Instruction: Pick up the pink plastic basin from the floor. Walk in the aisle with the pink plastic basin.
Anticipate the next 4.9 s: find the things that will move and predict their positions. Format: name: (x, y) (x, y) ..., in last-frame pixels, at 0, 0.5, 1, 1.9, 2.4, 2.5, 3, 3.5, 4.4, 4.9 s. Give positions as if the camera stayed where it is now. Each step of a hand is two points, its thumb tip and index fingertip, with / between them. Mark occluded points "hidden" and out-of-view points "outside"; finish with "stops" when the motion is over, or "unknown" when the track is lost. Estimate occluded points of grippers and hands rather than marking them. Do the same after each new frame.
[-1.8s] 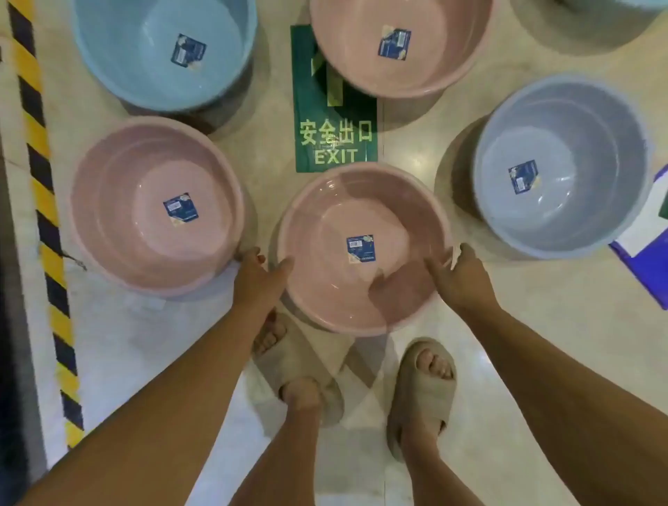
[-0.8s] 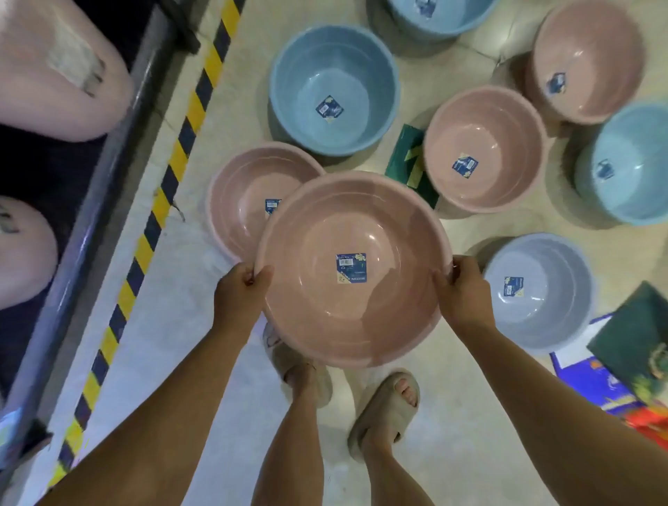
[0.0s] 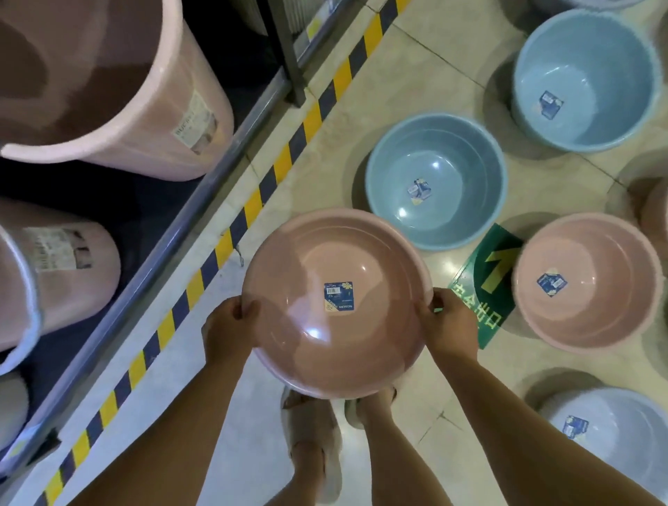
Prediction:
pink plastic basin: (337, 303) (328, 289) (327, 288) (449, 184) (445, 156) (439, 162) (433, 177) (438, 178) (664, 194) outside
left hand: (254, 300)/(256, 312) (265, 291)/(256, 295) (265, 289)/(260, 300) (344, 168)/(335, 184) (372, 133)/(360, 145) (370, 138)/(359, 150) (376, 154)/(364, 164) (385, 148)/(372, 163) (621, 104)/(596, 113) outside/(661, 176)
right hand: (421, 294)/(424, 296) (390, 284)/(405, 274) (389, 283)/(392, 284) (558, 200)/(560, 206) (525, 175)/(519, 184) (512, 179)/(508, 189) (492, 199)/(490, 213) (494, 200)/(495, 209) outside outside

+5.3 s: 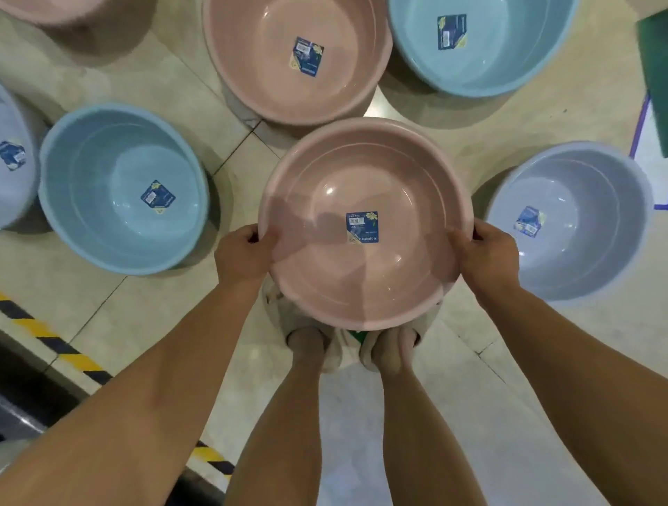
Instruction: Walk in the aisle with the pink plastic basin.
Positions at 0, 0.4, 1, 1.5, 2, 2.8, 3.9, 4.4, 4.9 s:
pink plastic basin: (365, 224) (364, 223) (341, 220) (143, 226) outside (101, 205) outside outside outside
left hand: (278, 226)/(278, 236) (288, 225)/(287, 240) (256, 226)/(257, 238) (32, 287)/(40, 297) outside (68, 271)/(86, 273) outside outside outside
right hand: (453, 229)/(450, 239) (437, 229)/(435, 244) (419, 212)/(429, 223) (242, 147)/(270, 161) (29, 105)/(59, 123) (124, 129)/(138, 137) outside outside outside

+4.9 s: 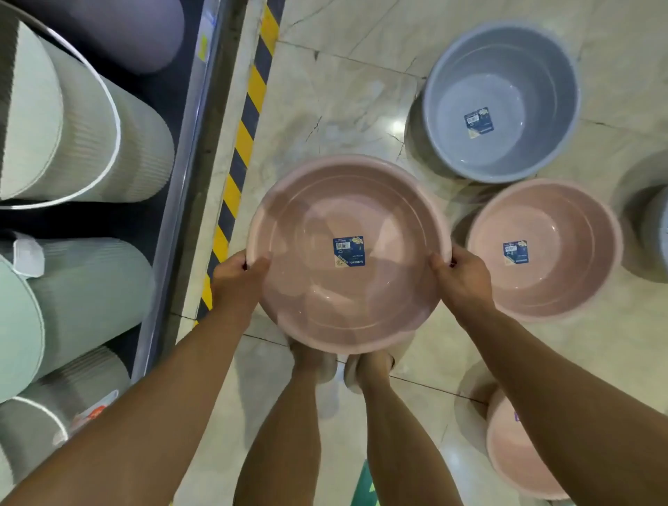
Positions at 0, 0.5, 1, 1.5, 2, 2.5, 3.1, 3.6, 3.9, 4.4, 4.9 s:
pink plastic basin: (349, 254) (345, 244) (346, 250) (380, 178) (518, 77) (557, 49) (499, 90) (542, 62) (657, 49) outside (591, 252)
left hand: (265, 253)/(267, 266) (281, 242)/(278, 255) (282, 241)/(278, 243) (277, 146)/(272, 154) (414, 33)/(410, 43) (468, 15)/(468, 23) (442, 58)/(433, 72) (478, 12)/(465, 24) outside outside/(640, 126) (582, 178)/(569, 175)
right hand: (434, 251)/(430, 252) (407, 243)/(408, 256) (411, 248)/(412, 250) (497, 188)/(493, 214) (640, 102)/(614, 123) (643, 81)/(633, 91) (556, 120)/(548, 134) (610, 109)/(596, 116) outside outside (599, 319)/(588, 318)

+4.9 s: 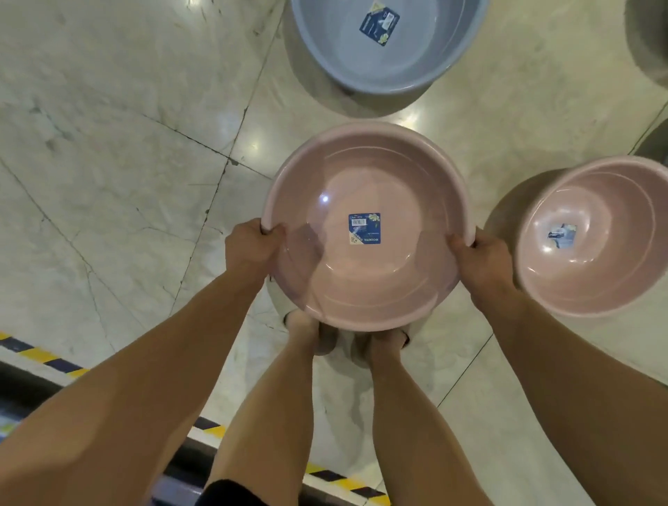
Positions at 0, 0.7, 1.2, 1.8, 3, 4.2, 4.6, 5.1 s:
pink plastic basin: (367, 225) (370, 223) (342, 150) outside outside outside outside outside
left hand: (281, 225)/(277, 238) (294, 221)/(291, 226) (200, 133)/(200, 162) outside outside outside outside outside
right hand: (449, 231)/(446, 236) (439, 232)/(437, 230) (491, 143)/(487, 139) outside outside outside outside outside

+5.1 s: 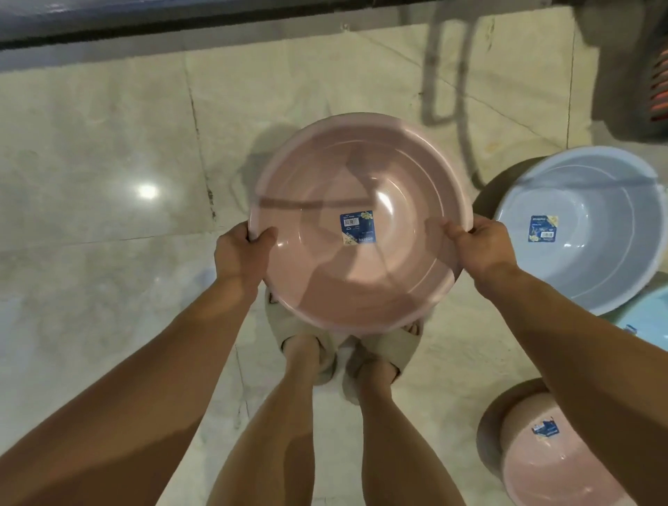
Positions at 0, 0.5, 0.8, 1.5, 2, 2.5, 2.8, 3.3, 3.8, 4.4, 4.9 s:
pink plastic basin: (360, 223) (358, 222) (368, 231) (632, 255) outside (654, 257) (603, 255) (608, 256) outside outside outside
left hand: (270, 230)/(269, 238) (279, 227)/(275, 221) (275, 228)/(272, 225) (493, 153)/(466, 149) outside/(659, 192) (613, 184)/(611, 178) (570, 185)/(559, 180) (568, 188)/(560, 180) outside outside outside
right hand: (440, 215)/(441, 219) (429, 221)/(433, 212) (448, 234)/(452, 226) outside outside outside (653, 318)/(632, 313) (654, 314)/(660, 315) outside outside outside

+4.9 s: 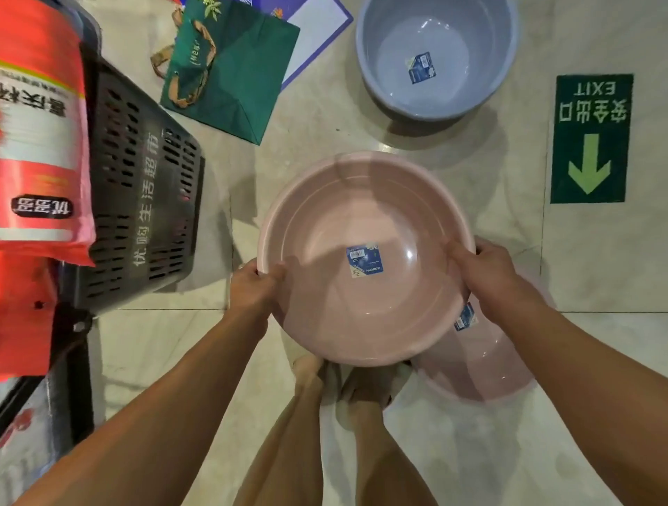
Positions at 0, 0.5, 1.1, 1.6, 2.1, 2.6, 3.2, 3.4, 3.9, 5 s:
pink plastic basin: (365, 259) (353, 250) (353, 251) (406, 254) (528, 332) (537, 362) (493, 345) (491, 342) (508, 347) (572, 9)
left hand: (284, 262)/(280, 265) (286, 256)/(284, 258) (282, 257)/(279, 256) (298, 228)/(297, 224) (427, 272)/(431, 268) (461, 305)/(453, 300) (440, 303)/(435, 304) (441, 303)/(436, 303) (444, 305)/(441, 299) outside
right hand: (442, 239)/(444, 246) (418, 238)/(420, 253) (423, 251)/(420, 245) (518, 283)/(513, 277) (630, 392)/(625, 377) (618, 416)/(610, 405) (546, 388)/(542, 381) (539, 384)/(538, 377) (564, 398)/(569, 384) outside

